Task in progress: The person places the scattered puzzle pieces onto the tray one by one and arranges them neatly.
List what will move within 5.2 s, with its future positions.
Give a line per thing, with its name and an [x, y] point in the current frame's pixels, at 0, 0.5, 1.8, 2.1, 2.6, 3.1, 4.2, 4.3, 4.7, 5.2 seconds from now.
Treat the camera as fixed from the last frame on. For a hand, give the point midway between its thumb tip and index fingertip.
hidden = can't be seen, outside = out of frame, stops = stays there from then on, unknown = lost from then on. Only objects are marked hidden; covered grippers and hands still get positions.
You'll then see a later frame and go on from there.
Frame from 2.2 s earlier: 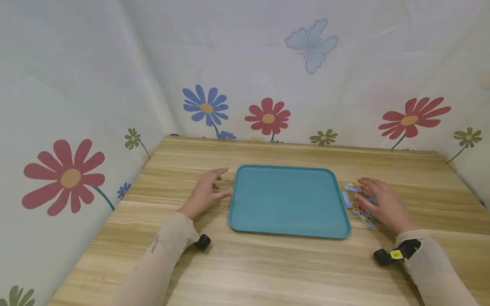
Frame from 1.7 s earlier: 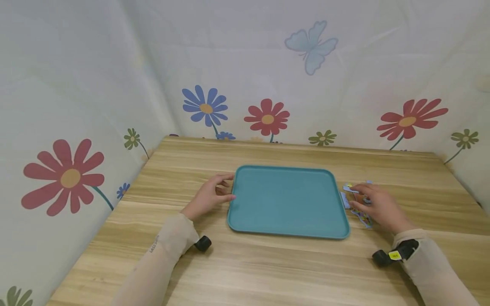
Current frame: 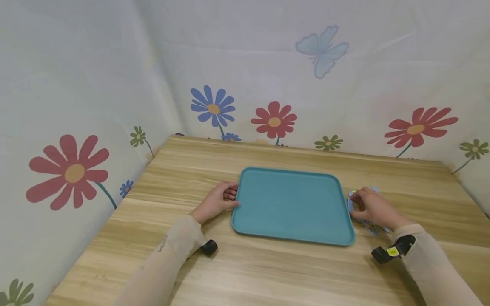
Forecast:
small light blue strip puzzle piece: [351, 205] [355, 200] [326, 183] [313, 184] [294, 187] [280, 191] [268, 194] stops
right hand: [342, 205] [346, 202] [321, 186] [308, 185] [288, 188] [274, 191] [263, 194] [264, 194] [272, 190] [286, 187]

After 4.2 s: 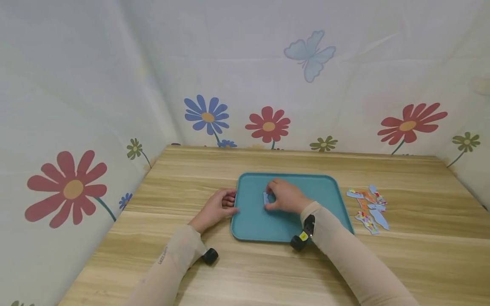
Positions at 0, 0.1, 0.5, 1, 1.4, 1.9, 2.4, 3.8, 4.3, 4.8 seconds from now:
right hand: [260, 198] [262, 198] [269, 194] [282, 190] [298, 187] [315, 188] [334, 195] [357, 218] stops

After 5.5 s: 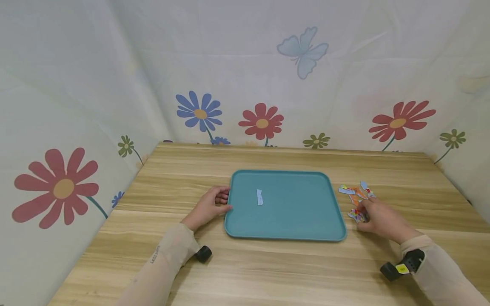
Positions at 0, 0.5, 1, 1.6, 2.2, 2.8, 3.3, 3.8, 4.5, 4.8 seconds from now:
multicolored patterned puzzle piece: [358, 214] [359, 212] [351, 203] [329, 194] [310, 189] [292, 189] [279, 191] [272, 193] stops
right hand: [350, 218] [351, 215] [343, 204] [323, 196] [305, 191] [286, 191] [274, 193] [268, 194] stops

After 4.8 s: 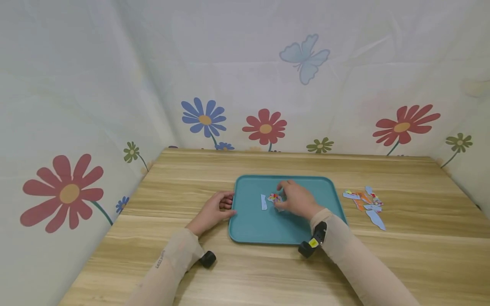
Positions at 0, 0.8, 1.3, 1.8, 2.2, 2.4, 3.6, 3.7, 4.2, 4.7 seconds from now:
right hand: [271, 196] [280, 188] [289, 186] [304, 185] [317, 187] [324, 189] [354, 207] [356, 208] [362, 211] [365, 215]

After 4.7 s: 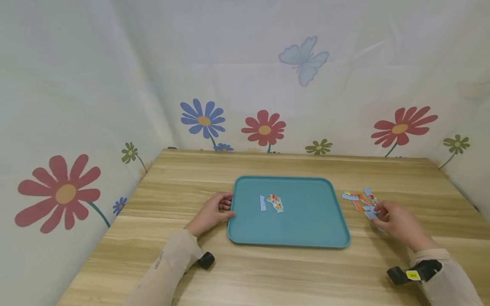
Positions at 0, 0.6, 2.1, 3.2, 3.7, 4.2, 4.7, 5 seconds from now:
larger tapered light blue puzzle piece: [374, 219] [373, 216] [372, 208] [347, 194] [326, 194] [305, 197] [293, 200] [290, 201]
right hand: [364, 216] [366, 219] [366, 210] [340, 195] [321, 195] [301, 198] [289, 202] [286, 203]

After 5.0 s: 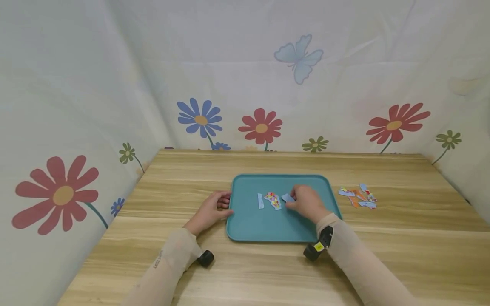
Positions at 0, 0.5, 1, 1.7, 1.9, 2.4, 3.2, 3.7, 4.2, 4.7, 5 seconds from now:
right hand: [284, 200] [282, 200] [284, 197] [294, 188] [300, 187] [313, 185] [336, 192] [343, 197] [346, 200] stops

